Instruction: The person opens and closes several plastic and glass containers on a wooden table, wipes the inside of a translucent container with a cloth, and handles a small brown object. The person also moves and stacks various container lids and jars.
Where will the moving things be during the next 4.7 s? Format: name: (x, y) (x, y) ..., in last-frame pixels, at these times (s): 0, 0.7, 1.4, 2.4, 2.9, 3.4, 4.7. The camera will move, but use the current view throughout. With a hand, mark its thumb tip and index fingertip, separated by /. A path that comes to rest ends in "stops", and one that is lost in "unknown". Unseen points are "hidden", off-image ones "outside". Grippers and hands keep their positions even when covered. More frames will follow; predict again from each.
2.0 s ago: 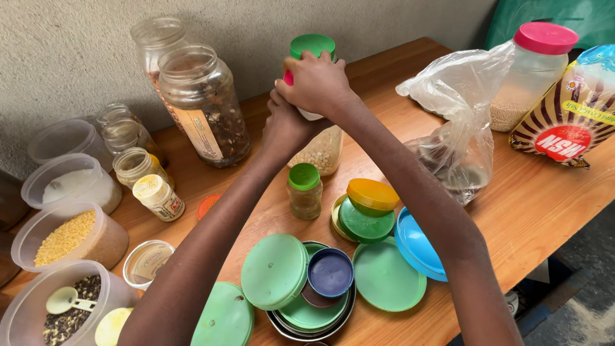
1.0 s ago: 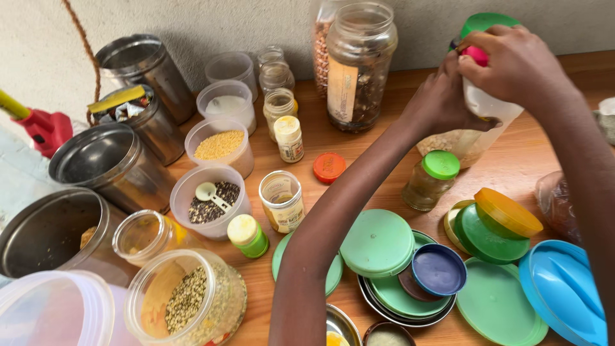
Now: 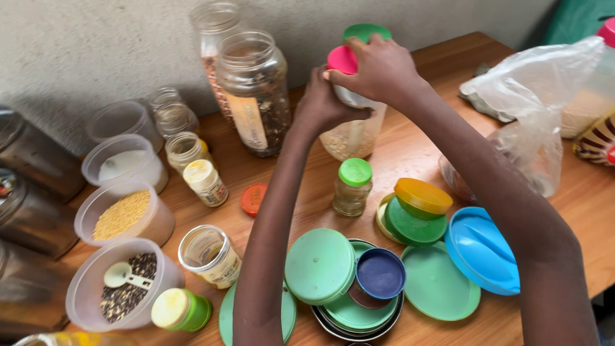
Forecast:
translucent jar with pale nuts: (352, 123) (364, 118) (359, 120) (354, 124) (357, 111) (335, 72) (315, 61)
smaller pink lid: (345, 61) (346, 63) (356, 63) (352, 71) (385, 16) outside (371, 146)
left hand: (372, 117)/(346, 63) (369, 119)/(345, 63) (370, 124)/(329, 66) (369, 125)/(334, 56) (374, 123)/(334, 64) (355, 75)/(340, 30) (324, 75)/(331, 38)
right hand: (334, 82)/(350, 44) (363, 85)/(347, 30) (352, 86)/(330, 65) (329, 62)/(321, 61) (374, 46)/(380, 20) (423, 52)/outside (453, 34)/(456, 29)

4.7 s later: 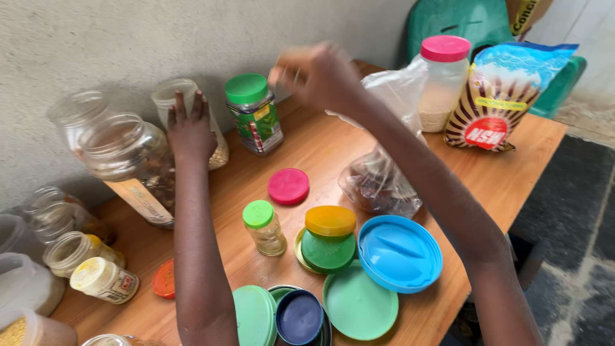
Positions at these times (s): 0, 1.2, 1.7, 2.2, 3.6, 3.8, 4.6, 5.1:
translucent jar with pale nuts: (192, 123) (194, 116) (174, 127) stops
translucent jar with beige grains: (438, 91) (409, 46) (322, 119) (307, 142) (304, 138) (301, 133) (306, 149) (299, 142)
larger pink lid: (445, 47) (423, 8) (321, 64) (292, 90) (300, 91) (300, 91) (297, 108) (293, 97)
left hand: (209, 132)/(204, 97) (235, 128)/(205, 94) (317, 108)/(291, 67) (308, 127)/(273, 85) (314, 142)/(290, 90) (311, 139)/(287, 90) (308, 150)/(288, 97) (305, 147)/(279, 93)
right hand: (293, 80)/(296, 74) (403, 9)/outside (308, 78)/(338, 48) (279, 104)/(294, 66) unknown

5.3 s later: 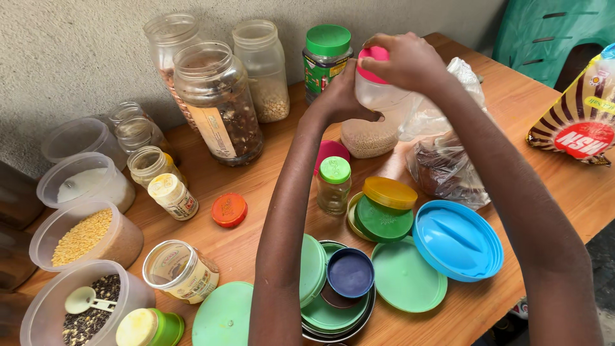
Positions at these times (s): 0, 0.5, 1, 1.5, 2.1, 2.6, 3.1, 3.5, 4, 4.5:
translucent jar with beige grains: (378, 115) (374, 115) (370, 115) (364, 109) (313, 92) (311, 94) (306, 95) stops
larger pink lid: (377, 63) (375, 65) (363, 57) (444, 33) (376, 229) (380, 241) stops
small glass jar: (333, 194) (333, 194) (333, 194) (333, 194) (333, 194) (333, 194) (338, 200) (334, 181) (374, 115) (321, 140)
small bright green lid: (334, 170) (334, 170) (334, 170) (334, 170) (334, 170) (334, 170) (338, 167) (337, 135) (382, 86) (417, 139)
left hand: (381, 121)/(365, 60) (378, 122)/(359, 57) (373, 123)/(352, 58) (368, 120)/(341, 62) (330, 103)/(281, 66) (322, 110)/(277, 68) (312, 152)/(299, 129) (361, 168)/(351, 133) (388, 129)/(357, 101) (337, 167)/(324, 117)
right hand: (376, 61)/(377, 51) (362, 73)/(356, 58) (349, 80)/(356, 44) (425, 58)/outside (380, 262)/(397, 244) (376, 217)/(388, 210) (334, 185)/(329, 157) (343, 143)/(341, 125) (395, 62)/(395, 74) (430, 136)/(430, 128)

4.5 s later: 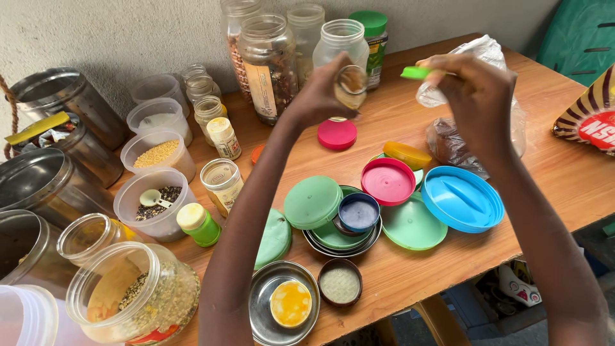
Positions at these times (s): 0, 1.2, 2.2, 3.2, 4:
small glass jar: (350, 88) (284, 145) (279, 174) (245, 173) (224, 164)
small bright green lid: (417, 72) (396, 181) (392, 201) (398, 207) (403, 212)
left hand: (360, 114)/(354, 71) (300, 155)/(288, 115) (293, 151)/(272, 126) (237, 150)/(237, 139) (227, 133)/(217, 105)
right hand: (427, 70)/(428, 68) (393, 198)/(412, 177) (394, 207)/(396, 199) (394, 218)/(393, 209) (392, 216)/(397, 207)

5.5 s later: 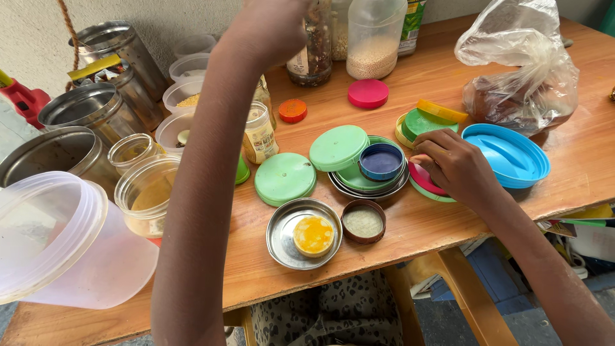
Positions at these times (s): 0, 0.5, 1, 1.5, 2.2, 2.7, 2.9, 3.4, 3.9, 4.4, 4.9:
larger pink lid: (426, 177) (427, 170) (422, 174) (432, 160) (440, 157) (440, 157) (440, 157) (440, 157) (429, 158) (437, 152) (433, 142)
small bright green lid: hidden hidden hidden hidden (449, 164) (449, 164) (449, 164) (449, 164) (442, 163) (453, 151) hidden
clear plastic bag with brown contents: (519, 75) (519, 75) (519, 75) (519, 75) (515, 66) (558, 93) (564, 95) (569, 102) stops
large blue lid: (507, 155) (507, 155) (507, 155) (507, 155) (507, 155) (507, 155) (507, 155) (498, 149) (488, 148) (483, 132) (487, 144)
thick mint green lid: (339, 147) (339, 147) (339, 147) (339, 147) (339, 147) (339, 147) (339, 147) (352, 142) (356, 137) (385, 114) (384, 106)
mint green lid with dark speck: (285, 178) (285, 178) (285, 178) (285, 178) (285, 178) (285, 178) (285, 178) (285, 178) (285, 178) (315, 141) (320, 129)
wide flat mint green lid: (432, 192) (432, 192) (432, 192) (432, 192) (432, 192) (432, 192) (432, 192) (432, 192) (429, 181) (441, 168) (443, 165)
shallow upturned mint green lid: (360, 179) (360, 179) (360, 179) (360, 179) (360, 179) (360, 179) (360, 179) (367, 176) (364, 173) (398, 157) (401, 141)
nested steel lids: (369, 194) (369, 194) (369, 194) (369, 194) (369, 194) (369, 194) (369, 194) (372, 191) (376, 187) (400, 169) (400, 154)
navy blue lid: (381, 161) (381, 161) (381, 161) (381, 161) (381, 161) (381, 161) (381, 161) (381, 161) (390, 157) (424, 127) (427, 118)
dark brown lid: (375, 172) (375, 172) (375, 172) hidden hidden hidden hidden hidden hidden (401, 145) (402, 129)
brown lid with pale lining: (363, 221) (363, 221) (363, 221) (363, 221) (363, 221) (363, 221) (363, 221) (363, 221) (363, 221) (363, 221) (403, 200)
shiny steel lid: (304, 234) (304, 234) (304, 234) (304, 234) (304, 234) (304, 234) (304, 234) (304, 234) (324, 231) (355, 198) (360, 180)
yellow and white lid: (313, 235) (313, 235) (313, 235) (313, 235) (313, 235) (313, 235) (313, 235) (313, 235) (329, 231) (357, 198) (363, 179)
amber plastic lid: (442, 111) (442, 111) (442, 111) (442, 111) (442, 111) (442, 111) (442, 111) (442, 111) (442, 111) (442, 93) (445, 94)
dark green lid: (428, 124) (428, 124) (428, 124) (428, 124) (428, 124) (428, 124) (428, 124) (428, 124) (428, 124) (425, 102) (424, 96)
left hand: (287, 27)/(303, 11) (372, 124)/(423, 87) (317, 71)/(316, 47) (316, 146)/(310, 140) (308, 159)/(316, 153) (331, 158)/(318, 156) (344, 166)/(327, 158) (351, 159)/(330, 131) (375, 168)/(345, 134) (407, 137)/(376, 111) (404, 120)/(375, 99)
right hand: (416, 162)/(419, 151) (419, 167)/(415, 130) (419, 170)/(407, 140) (412, 166)/(409, 131) (508, 69)/(590, 16) (602, 33)/outside (571, 59)/outside (451, 169)/(483, 136) (432, 171)/(451, 139) (444, 161)/(456, 129) (394, 221)/(412, 159)

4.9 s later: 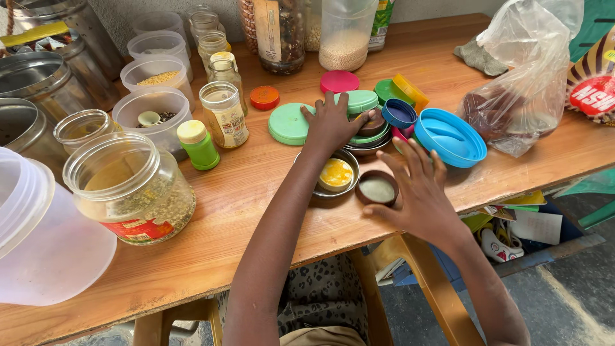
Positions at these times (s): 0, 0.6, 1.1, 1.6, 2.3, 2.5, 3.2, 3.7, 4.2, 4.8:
clear plastic bag with brown contents: (516, 88) (516, 88) (516, 88) (516, 88) (516, 88) (516, 88) (516, 88) (516, 88) (538, 93) (549, 81)
large blue lid: (450, 136) (445, 129) (439, 121) (432, 110) (431, 109) (435, 108) (441, 107) (435, 100) (443, 103) (443, 103)
thick mint green lid: (354, 101) (351, 103) (349, 102) (358, 95) (353, 92) (353, 90) (359, 79) stops
mint green lid with dark speck: (291, 123) (290, 120) (292, 117) (292, 112) (292, 108) (296, 104) (304, 102) (309, 97) stops
wide flat mint green lid: (411, 156) (412, 153) (417, 151) (418, 143) (417, 137) (418, 135) hidden hidden hidden hidden
shallow upturned mint green lid: (370, 136) (345, 129) (345, 131) (343, 127) (343, 120) (350, 118) (361, 103) stops
nested steel lids: (369, 148) (356, 145) (355, 145) (351, 140) (354, 130) (358, 126) (366, 115) stops
dark brown lid: (371, 124) (363, 122) (362, 124) (357, 120) (356, 112) (363, 108) (376, 96) stops
brown lid with pale lining: (377, 189) (387, 163) (391, 160) (390, 152) (389, 144) (392, 138) (406, 134) (414, 132) stops
shiny steel lid: (332, 174) (325, 173) (328, 171) (335, 169) (345, 161) (355, 157) (369, 149) (368, 142) (378, 140) (376, 147)
yellow and white lid: (335, 173) (334, 175) (335, 166) (339, 161) (348, 154) (358, 149) (359, 151) (356, 144) (366, 145) (366, 145)
amber plastic lid: (410, 90) (410, 90) (407, 86) (404, 78) (405, 77) (405, 76) (414, 68) stops
dark green lid: (391, 92) (392, 92) (389, 91) (386, 84) (387, 84) (388, 83) (397, 73) stops
left hand: (372, 115)/(345, 95) (351, 165)/(323, 111) (344, 167)/(325, 102) (351, 159)/(334, 105) (361, 144)/(333, 111) (371, 138)/(342, 107) (367, 144)/(338, 103) (355, 163)/(342, 107) (358, 173)/(344, 108) (375, 179)/(341, 105)
right hand: (366, 212)/(382, 151) (393, 181)/(439, 119) (401, 179)/(413, 114) (402, 167)/(403, 109) (400, 160)/(404, 111) (402, 156)/(406, 111) (409, 153)/(412, 111) (432, 109)/(452, 84) (503, 108)/(563, 97) outside

